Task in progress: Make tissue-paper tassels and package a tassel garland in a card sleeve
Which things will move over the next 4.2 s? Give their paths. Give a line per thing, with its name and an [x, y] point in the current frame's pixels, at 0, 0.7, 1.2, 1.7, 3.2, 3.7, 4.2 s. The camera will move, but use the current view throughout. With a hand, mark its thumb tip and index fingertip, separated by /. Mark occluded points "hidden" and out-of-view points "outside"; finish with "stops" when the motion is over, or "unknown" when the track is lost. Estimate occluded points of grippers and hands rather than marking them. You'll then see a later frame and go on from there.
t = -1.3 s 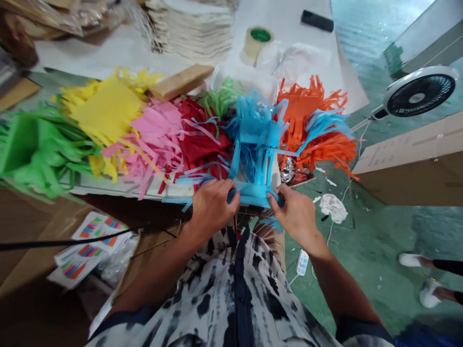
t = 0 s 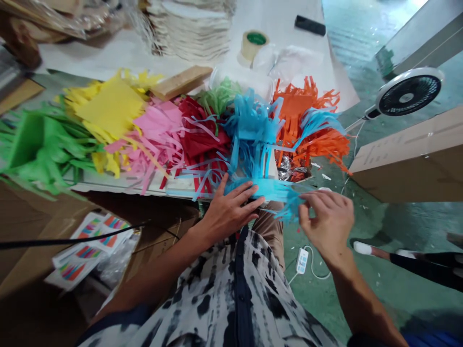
blue fringed tissue sheet (tassel): [263, 191] [246, 189] [257, 186] [260, 188] [251, 189] [256, 188] [255, 194]
left hand: [257, 213]/[266, 201] [223, 192]/[221, 195] [256, 222]/[260, 195] [262, 204]/[263, 189] [236, 184]/[233, 178] [250, 205]/[259, 195] [253, 212]/[261, 197]
right hand: [300, 204]/[294, 200] [269, 207]/[262, 196] [270, 204]/[263, 195] [271, 200]/[265, 196] [268, 192]/[274, 196] [273, 202]/[266, 192] unknown

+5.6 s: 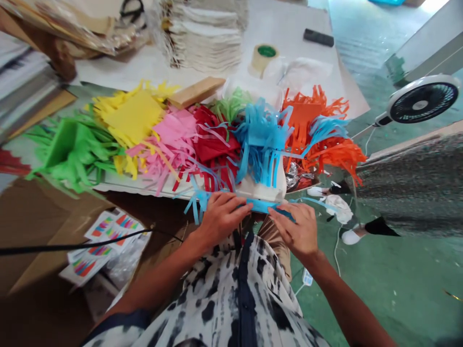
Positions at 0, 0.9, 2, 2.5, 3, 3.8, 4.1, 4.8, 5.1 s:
blue fringed tissue sheet (tassel): [260, 206] [257, 201] [259, 202] [262, 201] [263, 201] [260, 200] [263, 201] [248, 198] [261, 205]
left hand: [247, 211]/[252, 206] [240, 197]/[235, 197] [238, 205]/[247, 202] [256, 204]/[254, 202] [255, 200]/[252, 200] [251, 195]/[248, 194] [251, 202]/[258, 200] [222, 197]/[233, 193] [252, 213]/[260, 205]
right hand: [275, 216]/[268, 211] [277, 204]/[279, 206] [281, 214]/[277, 206] [270, 204]/[269, 203] [272, 204]/[274, 204] [275, 202]/[272, 200] [277, 210]/[268, 202] [268, 211]/[262, 203] [266, 214]/[266, 208]

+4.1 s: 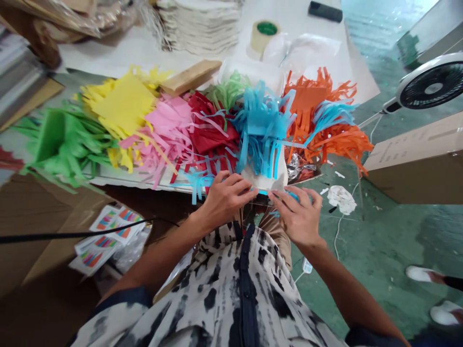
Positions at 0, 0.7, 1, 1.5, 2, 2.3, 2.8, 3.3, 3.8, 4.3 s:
blue fringed tissue sheet (tassel): [263, 193] [247, 190] [262, 197] [263, 202] [252, 216] [255, 211] [247, 202] [223, 183] [218, 187] [219, 189]
left hand: [250, 194]/[258, 192] [221, 190]/[232, 185] [252, 205]/[260, 197] [259, 207]/[263, 200] [268, 198]/[263, 198] [269, 185]/[262, 186] [263, 178]/[258, 171] [233, 141]/[233, 145] [227, 149]/[228, 154] [226, 155]/[226, 161]
right hand: [278, 202]/[268, 194] [269, 203]/[262, 195] [266, 206]/[266, 200] [275, 205]/[271, 200] [267, 183]/[265, 185] [267, 174]/[263, 175] [274, 153]/[271, 158] [266, 88]/[263, 83] [267, 91]/[266, 88] [263, 95]/[261, 89]

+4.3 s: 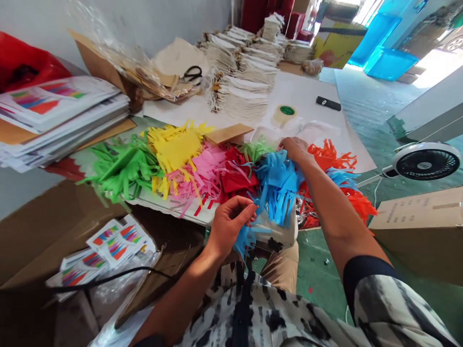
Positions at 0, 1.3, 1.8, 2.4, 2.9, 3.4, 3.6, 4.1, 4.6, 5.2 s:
blue fringed tissue sheet (tassel): [247, 233] [263, 246] [274, 259] [281, 266] [281, 265] [282, 264] [283, 264] [289, 269] [290, 273] [292, 274]
left hand: [257, 205]/[254, 209] [277, 237]/[281, 238] [284, 251]/[289, 252] [290, 260]/[293, 261] [291, 259]/[291, 262] [296, 262]/[296, 261] [295, 260]/[295, 262] [297, 265]/[299, 268] [299, 268]/[303, 272] [304, 276]/[303, 275]
right hand: [282, 153]/[280, 148] [290, 239]/[288, 240] [297, 256]/[295, 257] [304, 261]/[300, 261] [305, 264]/[304, 266] [305, 263]/[308, 267] [306, 265]/[307, 266] [308, 272]/[310, 271] [309, 273]/[311, 271] [308, 276]/[311, 277]

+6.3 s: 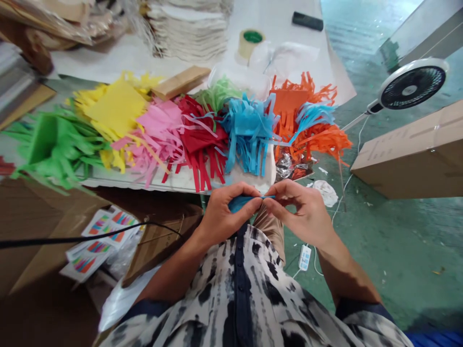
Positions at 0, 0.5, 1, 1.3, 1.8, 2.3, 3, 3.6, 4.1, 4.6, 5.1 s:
blue fringed tissue sheet (tassel): [243, 201] [248, 197] [262, 198] [283, 175] [317, 108] [312, 116] stops
light green tissue tassel: [216, 94] [216, 94] [216, 94] [216, 94] [216, 94] [216, 94] [216, 96] [221, 110] [234, 187] [246, 191] [256, 193]
left hand: [262, 202]/[260, 199] [262, 197]/[259, 197] [266, 201]/[256, 216] [273, 196]/[267, 203] [246, 167]/[245, 173] [198, 150]/[200, 141] [200, 152]/[201, 145] [197, 154]/[201, 148] [236, 193]/[240, 189] [241, 197]/[241, 201] [244, 207]/[242, 212]
right hand: [265, 205]/[266, 199] [268, 200]/[269, 192] [286, 192]/[282, 192] [318, 150]/[308, 154] [300, 123]/[297, 111] [213, 125]/[214, 129] [224, 113]/[216, 110] [240, 111]/[232, 102] [236, 179]/[223, 175] [251, 175]/[245, 175] [279, 166]/[270, 165]

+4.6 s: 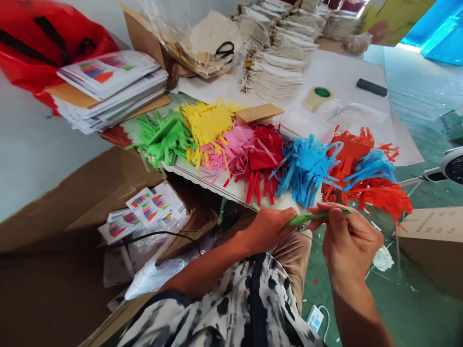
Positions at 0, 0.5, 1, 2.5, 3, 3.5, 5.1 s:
light green tissue tassel: [304, 219] [313, 224] outside [294, 136] stops
green fringed tissue sheet: hidden hidden hidden hidden hidden [151, 127] [274, 219]
left hand: [299, 223]/[293, 226] [296, 233]/[290, 236] [287, 212]/[290, 204] unknown
right hand: [332, 208]/[321, 205] [366, 210]/[353, 206] [430, 192]/[435, 169] [221, 294]/[210, 300] [171, 130]/[176, 134] [163, 119]/[163, 122] [302, 244]/[305, 248]

